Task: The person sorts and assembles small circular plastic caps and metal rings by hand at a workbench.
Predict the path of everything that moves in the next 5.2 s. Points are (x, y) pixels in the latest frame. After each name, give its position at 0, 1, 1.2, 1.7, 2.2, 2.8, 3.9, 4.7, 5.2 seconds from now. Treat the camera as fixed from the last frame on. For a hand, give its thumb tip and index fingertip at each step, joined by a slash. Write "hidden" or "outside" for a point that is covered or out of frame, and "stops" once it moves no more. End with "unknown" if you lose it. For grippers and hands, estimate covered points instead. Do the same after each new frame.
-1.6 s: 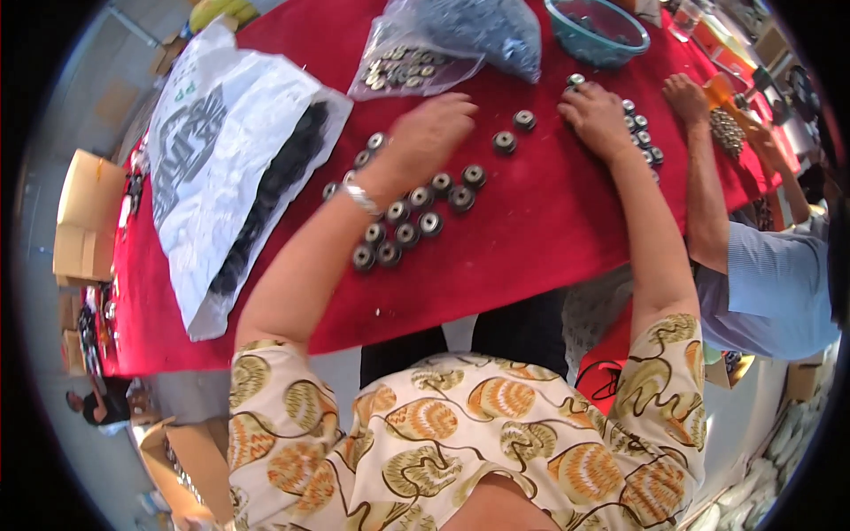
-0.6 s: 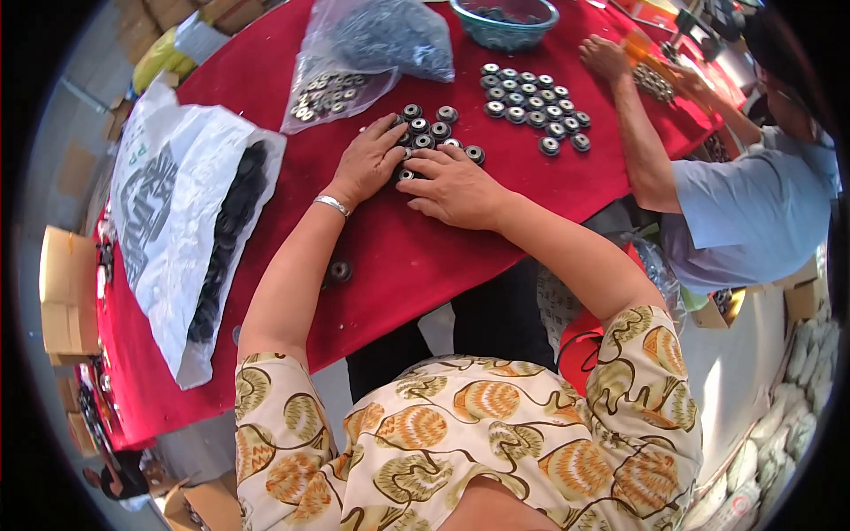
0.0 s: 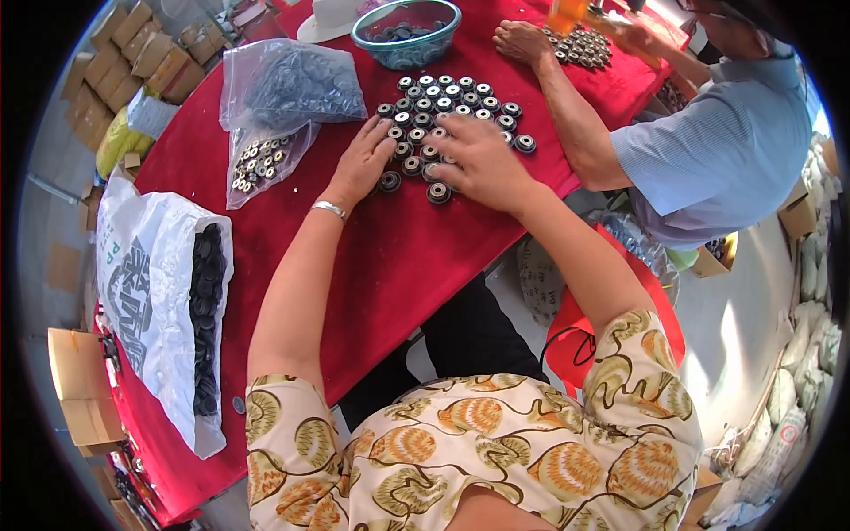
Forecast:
three caps with metal rings: (304, 328) (295, 329) (298, 321) (381, 239) (438, 160) (424, 165) (424, 165) (424, 165) hidden
left hand: (390, 143)/(389, 121) (306, 333)/(272, 295) (304, 334)/(272, 303) (394, 249)/(371, 206) (457, 175)/(439, 136) (381, 150)/(357, 129) (471, 291)/(469, 241) (474, 292)/(472, 243) (484, 288)/(481, 239)
right hand: (439, 174)/(435, 146) (443, 173)/(436, 139) (445, 185)/(428, 156) (449, 193)/(446, 160) (465, 178)/(465, 158) (505, 176)/(503, 163) (492, 153)/(489, 131) (447, 172)/(438, 165) (395, 157)/(377, 144)

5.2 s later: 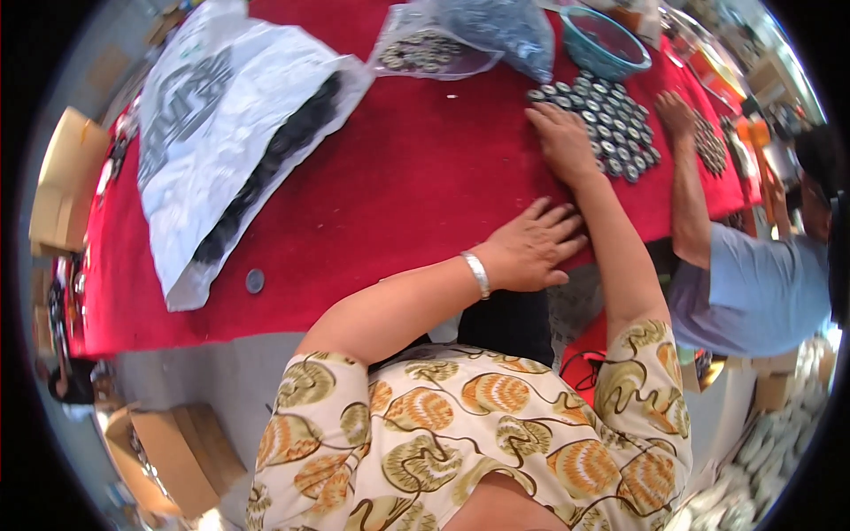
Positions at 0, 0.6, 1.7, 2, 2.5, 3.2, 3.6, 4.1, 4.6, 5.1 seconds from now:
single dark plastic cap: (254, 280) (254, 280) (254, 280) (256, 285) (332, 217) hidden hidden hidden hidden hidden
pile of dark plastic caps: hidden (315, 117) (339, 157) (340, 177) (361, 185) (383, 198) stops
left hand: (565, 276)/(583, 235) (320, 153)/(309, 136) (357, 184)/(329, 153) (270, 278)/(254, 267) (346, 214)/(338, 200) (385, 160)/(388, 141) (331, 140)/(335, 130) (342, 135)/(350, 126) (374, 145)/(374, 136) (379, 141)/(376, 138)
right hand: (540, 129)/(531, 109) (385, 135)/(380, 128) (399, 121)/(391, 112) (393, 133)/(385, 123) (407, 161)/(395, 146) (433, 115)/(410, 103) (413, 105)/(401, 91) (420, 119)/(405, 102) (408, 138)/(396, 121) (450, 88)/(454, 82)

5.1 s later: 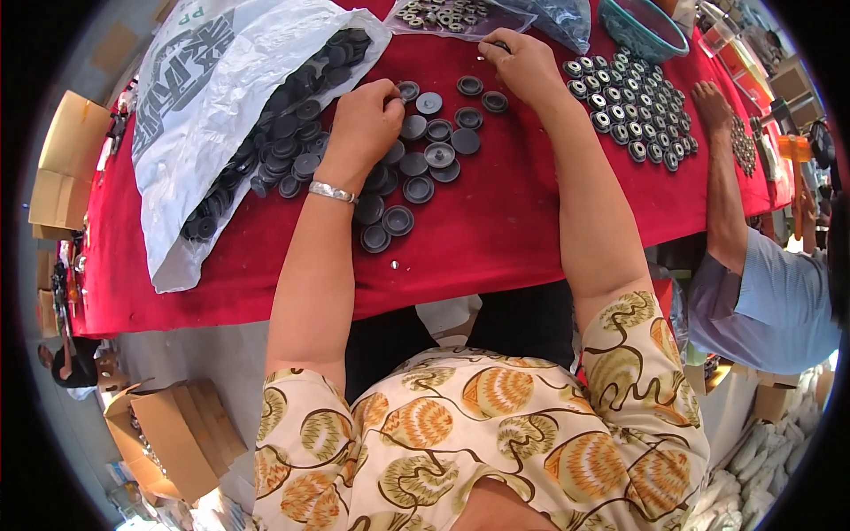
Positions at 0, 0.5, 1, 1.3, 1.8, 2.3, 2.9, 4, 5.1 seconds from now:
dark round plastic cap: hidden hidden (433, 91) (434, 91) (434, 91) (436, 88) outside hidden hidden
left hand: (398, 103)/(393, 100) (385, 97)/(390, 98) (367, 80)/(377, 77) (379, 85)/(384, 85) (381, 81)/(383, 59) (350, 85)/(357, 76) (385, 109)/(390, 96) (377, 97)/(385, 96) (406, 114)/(403, 106)
right hand: (480, 49)/(483, 44) (427, 108)/(428, 92) (440, 94)/(434, 76) (465, 80)/(450, 66) (438, 76)/(437, 64) (436, 95)/(439, 79) (662, 0)/outside (488, 116)/(483, 101) (494, 110)/(503, 101)

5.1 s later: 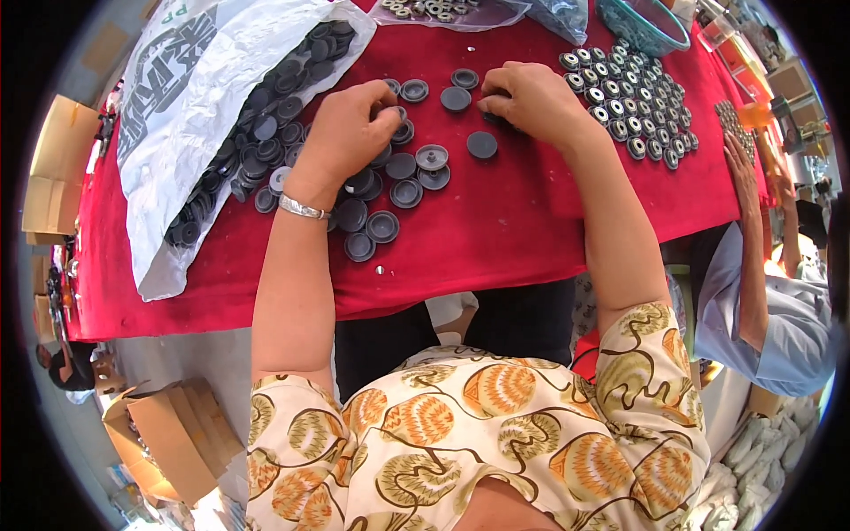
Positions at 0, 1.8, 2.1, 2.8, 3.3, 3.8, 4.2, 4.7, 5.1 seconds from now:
handful of dark plastic caps: hidden (423, 103) (430, 96) (449, 81) (402, 87) (339, 102) (341, 123) (361, 142) (373, 127)
dark plastic cap with center pin: hidden hidden hidden hidden hidden (478, 140) (505, 99) stops
left hand: (393, 109)/(389, 100) (442, 98)/(435, 86) (472, 106)/(463, 99) (456, 102)/(444, 85) outside (331, 80)/(349, 70) (334, 102)/(360, 81) (368, 94)/(393, 91) (375, 99)/(398, 92)
right hand: (486, 104)/(495, 94) (498, 95)/(492, 80) (513, 82)/(508, 72) (507, 90)/(512, 88) (482, 139)/(464, 114) (488, 129)/(467, 122) (492, 125)/(473, 112) (447, 150)/(433, 121) (459, 107)/(455, 74)

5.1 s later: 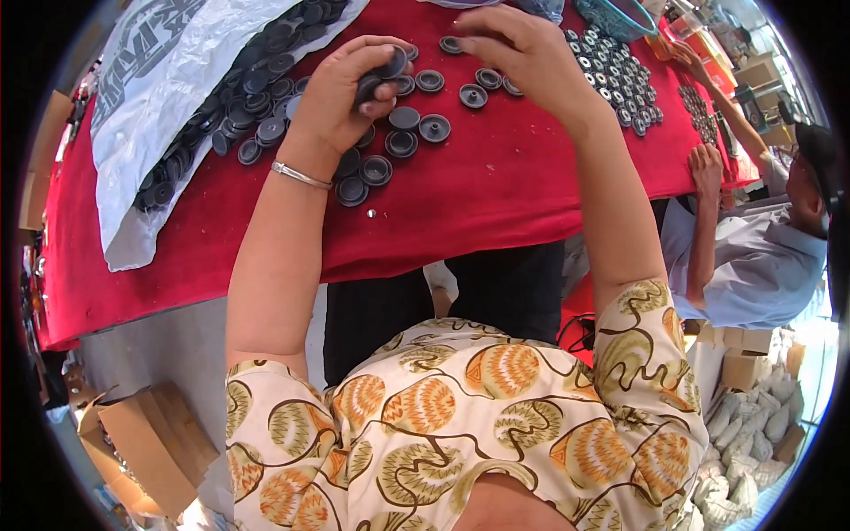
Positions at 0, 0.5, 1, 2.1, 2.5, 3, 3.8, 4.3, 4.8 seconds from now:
handful of dark plastic caps: (380, 73) (402, 93) (378, 72) (356, 63) (370, 73) (387, 78) (355, 69) (331, 61) (275, 67)
dark plastic cap with center pin: hidden hidden hidden (471, 99) (522, 83) stops
left hand: (386, 45)/(406, 43) (410, 53)/(430, 56) (380, 33)/(401, 34) (354, 28)/(377, 33) (373, 34)/(396, 41) (399, 41)/(412, 44) (360, 30)/(370, 32) (325, 24)/(341, 28) (262, 37)/(269, 35)
right hand: (464, 59)/(460, 31) (440, 85)/(440, 47) (456, 108)/(460, 86) (478, 95)/(490, 108) (444, 130)/(448, 100) (482, 85)/(484, 61) (430, 94)/(434, 77) (360, 36)/(354, 13) (362, 91)/(349, 78)

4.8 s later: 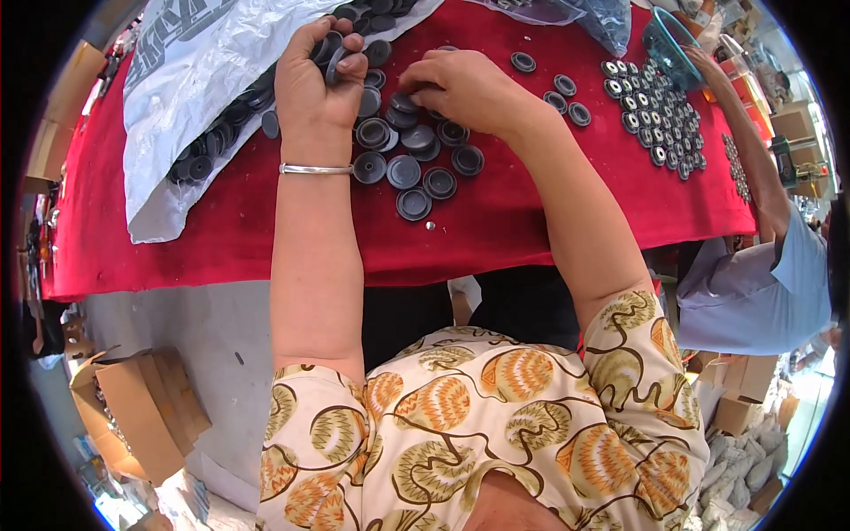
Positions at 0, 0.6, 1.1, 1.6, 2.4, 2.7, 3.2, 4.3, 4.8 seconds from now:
pile of dark plastic caps: (414, 150) (414, 150) (414, 150) (414, 150) (414, 150) (414, 150) (412, 157) (477, 145) (477, 145)
handful of dark plastic caps: (331, 56) (323, 61) (349, 61) (364, 77) (694, 58) hidden hidden hidden hidden
left hand: (324, 23)/(330, 22) (314, 29)/(319, 29) (331, 30)/(335, 30) (384, 37)/(391, 34) (720, 27)/(715, 34) (684, 8)/(675, 12) (375, 127)/(360, 92) (372, 96)/(359, 59) (351, 42)/(359, 35)
right hand: (420, 96)/(408, 80) (419, 49)/(415, 35) (404, 73)/(396, 57) (482, 65)/(473, 50) (596, 69)/(590, 43) (550, 78)/(545, 66) (533, 94)/(529, 87) (371, 56)/(349, 45) (467, 46)/(461, 21)

